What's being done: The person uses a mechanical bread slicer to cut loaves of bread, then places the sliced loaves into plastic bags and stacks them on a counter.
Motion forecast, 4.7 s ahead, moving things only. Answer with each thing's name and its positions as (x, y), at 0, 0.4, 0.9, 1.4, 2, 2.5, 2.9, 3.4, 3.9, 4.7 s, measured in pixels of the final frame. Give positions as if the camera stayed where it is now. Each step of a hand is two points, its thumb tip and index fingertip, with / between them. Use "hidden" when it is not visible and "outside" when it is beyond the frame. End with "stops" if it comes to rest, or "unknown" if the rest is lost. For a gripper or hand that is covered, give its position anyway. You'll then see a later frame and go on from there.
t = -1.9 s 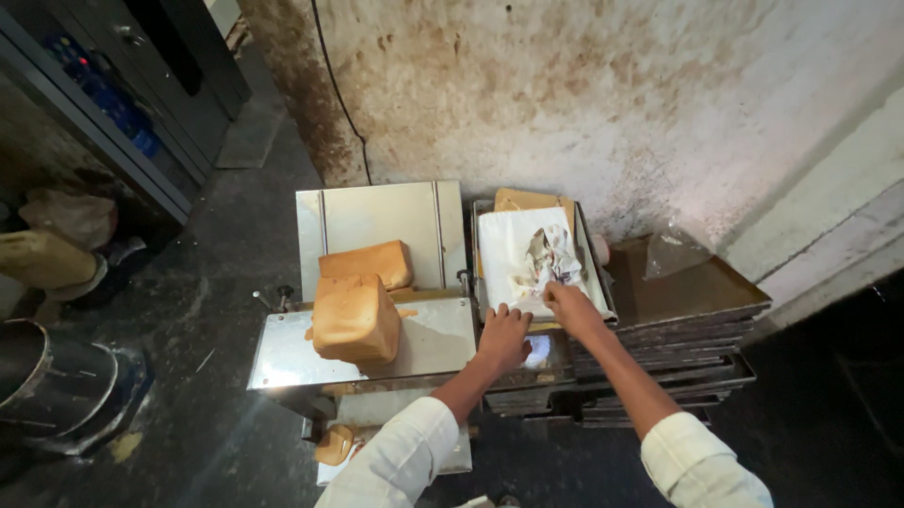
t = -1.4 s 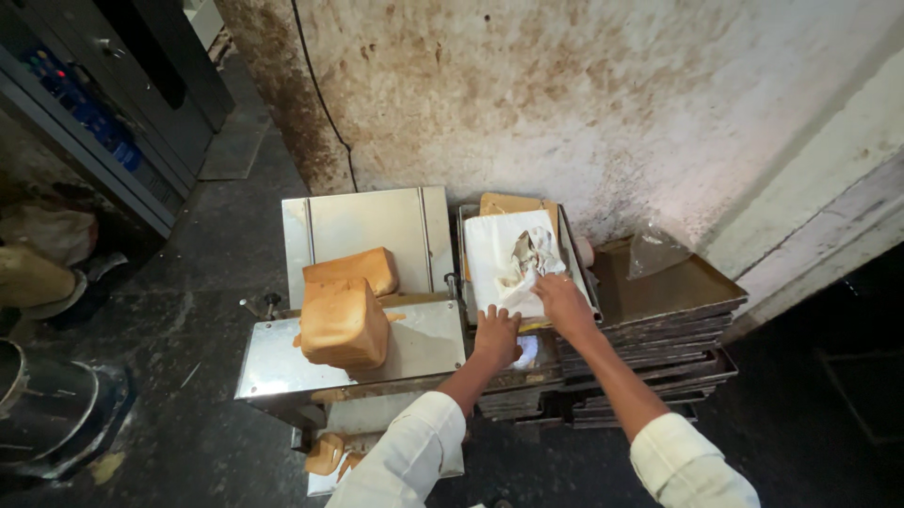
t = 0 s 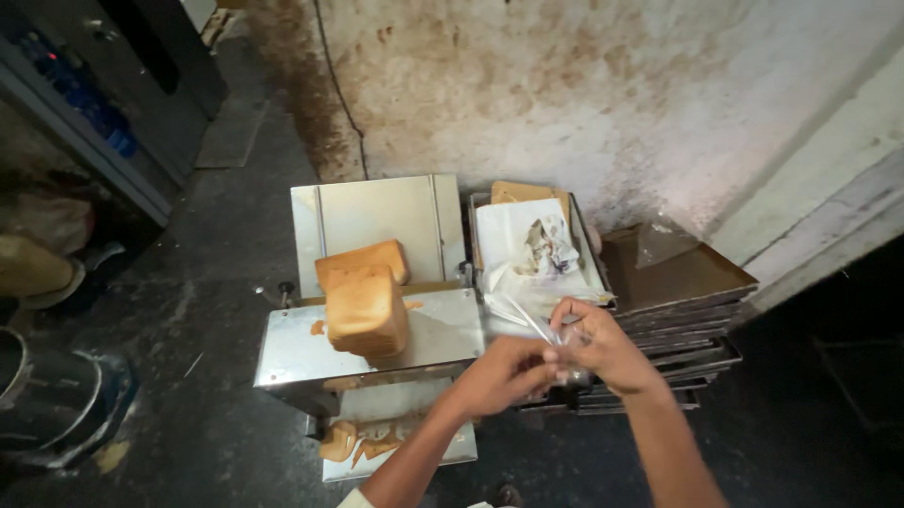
clear plastic bag: (534, 322) (495, 390) (427, 463) (375, 411) (413, 362) (408, 331) (403, 324) (405, 300) (399, 301) (380, 295)
left hand: (556, 360)/(554, 369) (472, 389)/(467, 414) (397, 431)/(394, 421) (292, 296)/(296, 307) (348, 272)/(348, 281) (343, 276)/(340, 290) (331, 287)/(328, 292) (327, 286)/(322, 293) (337, 310)/(330, 305) (335, 308)/(333, 313)
right hand: (548, 350)/(563, 331) (520, 374)/(528, 346) (447, 396)/(447, 411) (404, 278)/(400, 289) (407, 270)/(411, 277) (410, 285)/(417, 275) (383, 303)/(387, 268) (399, 293)/(411, 260) (415, 278)/(409, 278) (412, 313)/(423, 307)

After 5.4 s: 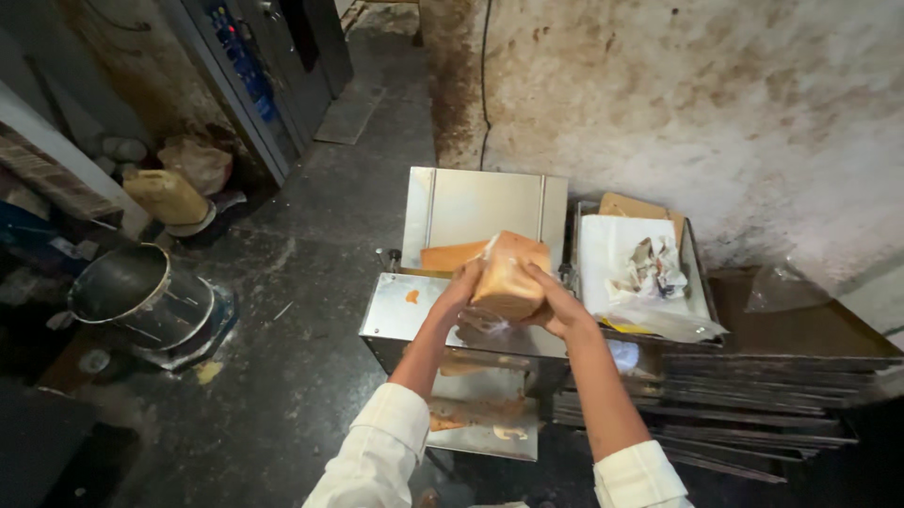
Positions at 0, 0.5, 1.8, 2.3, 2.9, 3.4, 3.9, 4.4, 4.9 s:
sliced bread loaf: (508, 278) (686, 421) hidden hidden hidden hidden hidden hidden hidden
clear plastic bag: (504, 286) (662, 407) hidden hidden hidden hidden hidden hidden hidden
left hand: (479, 260)/(478, 268) (575, 386)/(652, 369) unknown
right hand: (530, 263)/(515, 267) (699, 423)/(669, 377) unknown

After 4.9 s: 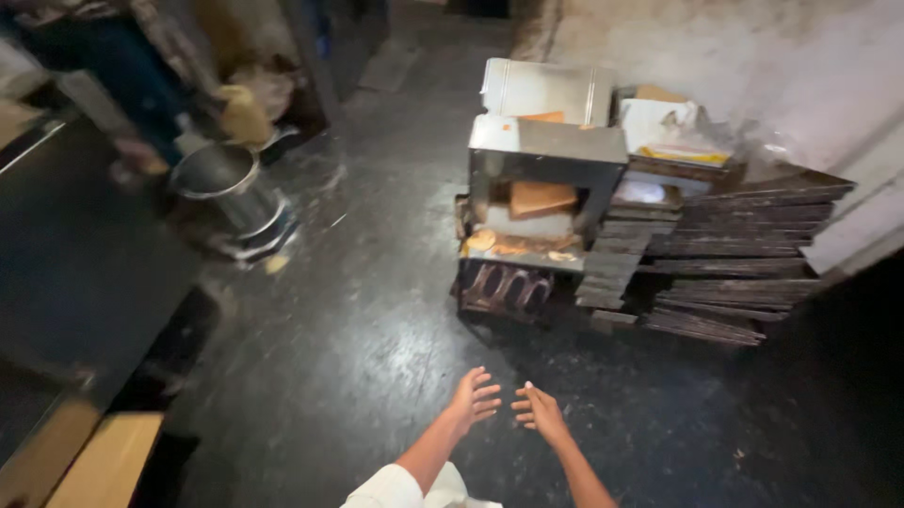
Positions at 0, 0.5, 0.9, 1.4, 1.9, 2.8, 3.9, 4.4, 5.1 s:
sliced bread loaf: (542, 199) (542, 199) (542, 199) (542, 199) (542, 199) (542, 199) (522, 238) (525, 240) (525, 246)
golden bread loaf: (537, 119) (537, 119) (537, 119) (536, 142) (542, 158) (547, 154) (547, 161) stops
left hand: (482, 366)/(493, 372) (514, 244)/(521, 250) (547, 115)/(547, 112) (537, 143)/(530, 132) (540, 159)/(542, 141) (554, 136)/(549, 126) (525, 233)/(504, 220) (530, 233)/(502, 213) (527, 248)/(494, 226)
right hand: (525, 379)/(512, 388) (566, 170)/(559, 176) (547, 115)/(548, 119) (538, 146)/(541, 137) (548, 157)/(552, 150) (558, 139)/(559, 138) (544, 231)/(546, 236) (540, 235)/(551, 235) (532, 238)/(554, 231)

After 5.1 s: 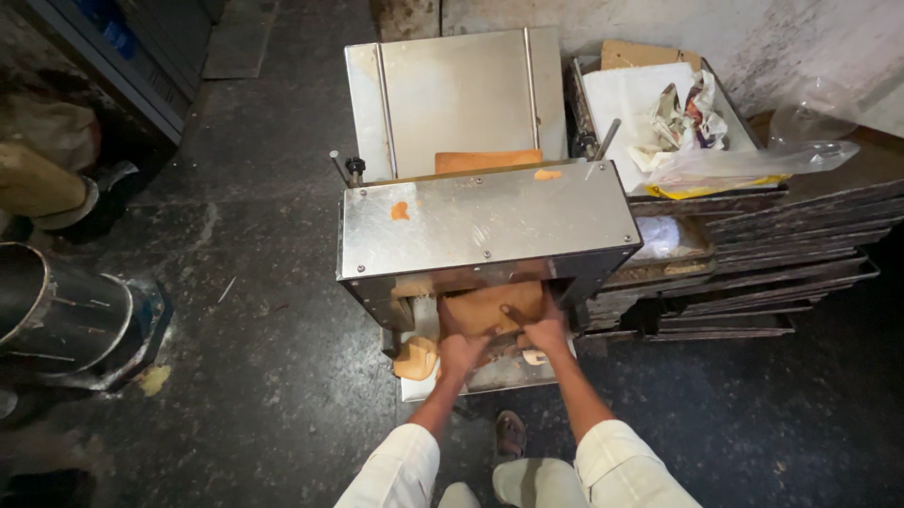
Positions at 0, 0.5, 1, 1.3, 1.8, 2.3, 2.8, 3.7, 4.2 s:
sliced bread loaf: (492, 309) (524, 343) (543, 201) (511, 150) (526, 120) (517, 141) stops
clear plastic bag: (757, 164) (757, 164) (757, 164) (757, 164) (757, 164) (739, 131) (752, 131) outside outside
left hand: (497, 330)/(436, 299) (523, 380)/(465, 315) (600, 260)/(593, 124) (553, 161)/(546, 42) (556, 166)/(543, 38) (558, 190)/(516, 49) (609, 190)/(569, 43) outside outside
right hand: (502, 310)/(532, 282) (538, 354)/(552, 333) (574, 233)/(545, 229) (550, 189)/(532, 184) (739, 128)/(739, 112) (767, 117)/(767, 119) (800, 143)/(789, 98) outside outside

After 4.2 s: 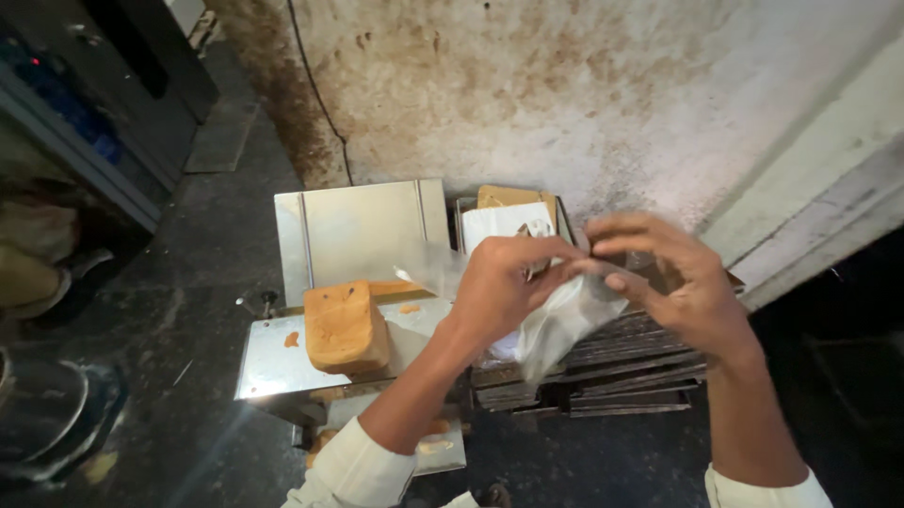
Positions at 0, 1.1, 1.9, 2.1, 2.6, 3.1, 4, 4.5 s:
clear plastic bag: (558, 317) (408, 480) outside (233, 493) outside (275, 501) (349, 380) (370, 328)
left hand: (582, 260)/(581, 246) (348, 466)/(355, 449) (297, 441)/(286, 430) (292, 439)/(294, 426) (287, 416)/(293, 423) (237, 453)/(253, 443) (289, 308)/(294, 321) (328, 308)/(332, 319)
right hand: (608, 278)/(600, 261) (369, 467)/(342, 400) (290, 491)/(301, 434) (282, 467)/(301, 438) (324, 462)/(319, 450) (336, 489)/(339, 498) (370, 290)/(372, 299) (379, 317)/(382, 306)

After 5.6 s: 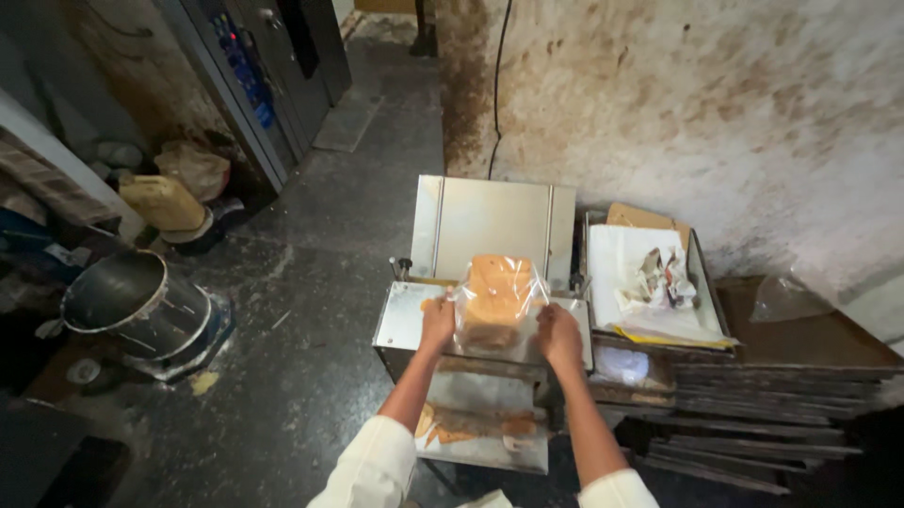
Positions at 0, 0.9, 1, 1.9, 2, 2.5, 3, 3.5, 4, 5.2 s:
sliced bread loaf: (497, 299) (760, 457) outside hidden hidden hidden hidden hidden hidden hidden
clear plastic bag: (499, 301) (709, 436) outside outside outside hidden hidden hidden hidden hidden
left hand: (454, 293)/(447, 292) (629, 407)/(696, 385) (698, 470)/(778, 478) unknown
right hand: (535, 312)/(534, 312) (750, 432)/(706, 388) outside/(756, 461) outside outside unknown

